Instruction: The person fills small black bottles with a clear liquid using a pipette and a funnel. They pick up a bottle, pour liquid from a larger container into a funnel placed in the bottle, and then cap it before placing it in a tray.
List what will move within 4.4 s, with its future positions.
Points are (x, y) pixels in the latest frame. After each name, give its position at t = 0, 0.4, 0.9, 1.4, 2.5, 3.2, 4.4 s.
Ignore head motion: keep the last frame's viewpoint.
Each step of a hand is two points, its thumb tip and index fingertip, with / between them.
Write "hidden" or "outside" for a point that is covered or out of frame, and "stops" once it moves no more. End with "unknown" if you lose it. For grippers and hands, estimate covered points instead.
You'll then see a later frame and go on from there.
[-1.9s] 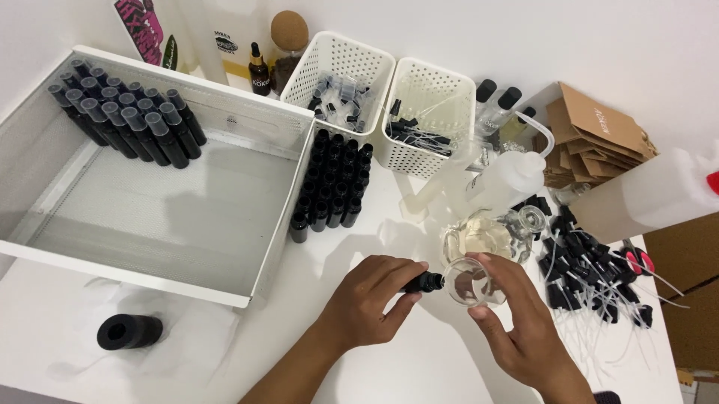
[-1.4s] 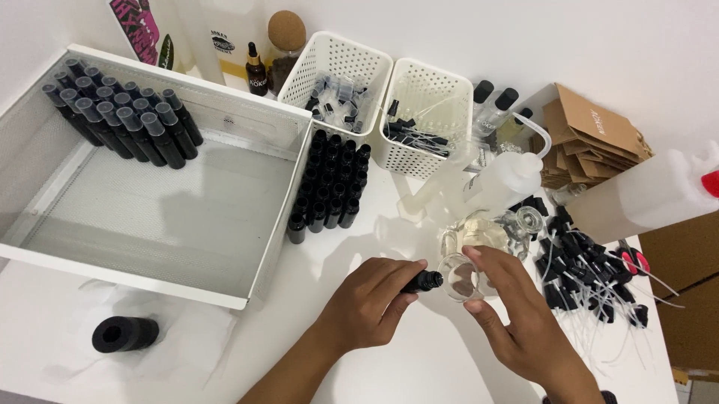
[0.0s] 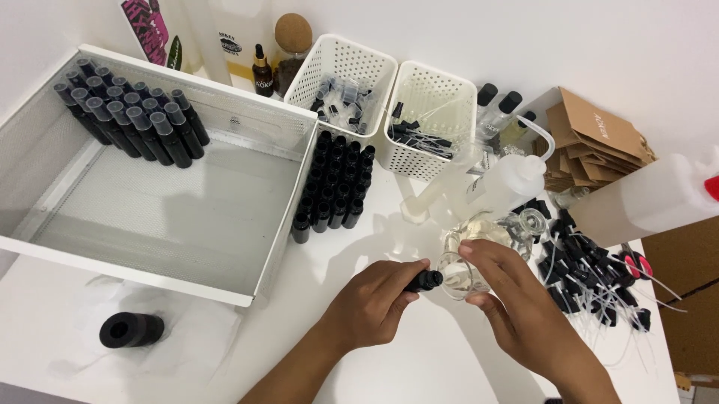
right hand: (475, 294)/(464, 252) (474, 291)/(461, 252) (474, 289)/(459, 252) (473, 287)/(456, 251) (470, 286)/(452, 251) (471, 283)/(447, 252) (464, 281)/(439, 252)

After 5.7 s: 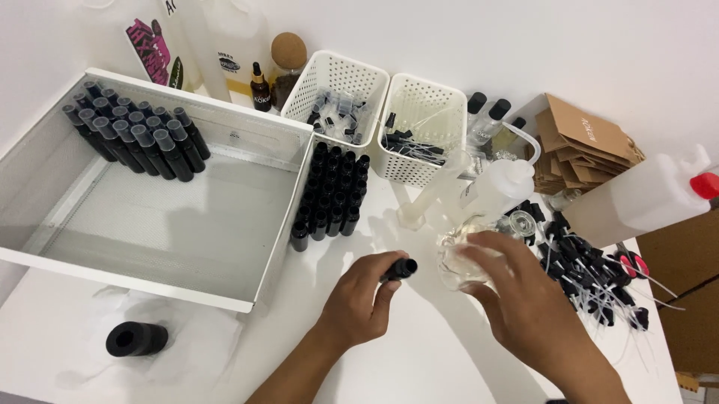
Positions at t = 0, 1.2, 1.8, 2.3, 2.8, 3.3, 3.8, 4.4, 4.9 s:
small glass beaker: (463, 265) (456, 355) stops
black spray pump with dip tube: hidden (513, 255) (513, 255) (561, 259) (635, 265) (570, 272) (472, 268) (419, 255) (422, 255)
left hand: (393, 282)/(402, 256) (394, 280)/(392, 254) (394, 276)/(386, 250) (394, 280)/(386, 251) (400, 284)/(395, 255) (406, 281)/(404, 260) (411, 283)/(411, 260) (393, 273)/(397, 251) (389, 270)/(394, 249)
right hand: (467, 284)/(463, 250) (457, 388)/(458, 331) (522, 288)/(511, 268) (508, 271)/(504, 260) (636, 286)/(651, 248) (563, 285)/(569, 260) (459, 282)/(470, 260) (410, 269)/(417, 250) (416, 271)/(414, 251)

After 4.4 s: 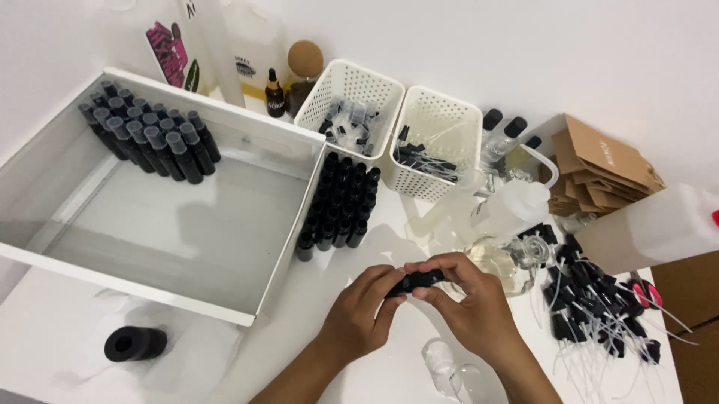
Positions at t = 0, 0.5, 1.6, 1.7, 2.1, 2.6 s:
black spray pump with dip tube: (425, 278) (428, 278) (415, 288) (416, 293) (413, 285) (420, 292)
left hand: (396, 294)/(402, 271) (393, 291)/(399, 268) (404, 303)/(401, 282) (406, 299)/(400, 282) (398, 294)/(400, 277) (402, 299)/(405, 287)
right hand: (415, 291)/(423, 272) (420, 293)/(419, 272) (403, 273)/(434, 301) (399, 275)/(427, 305) (402, 302)/(398, 279) (400, 291)/(435, 308)

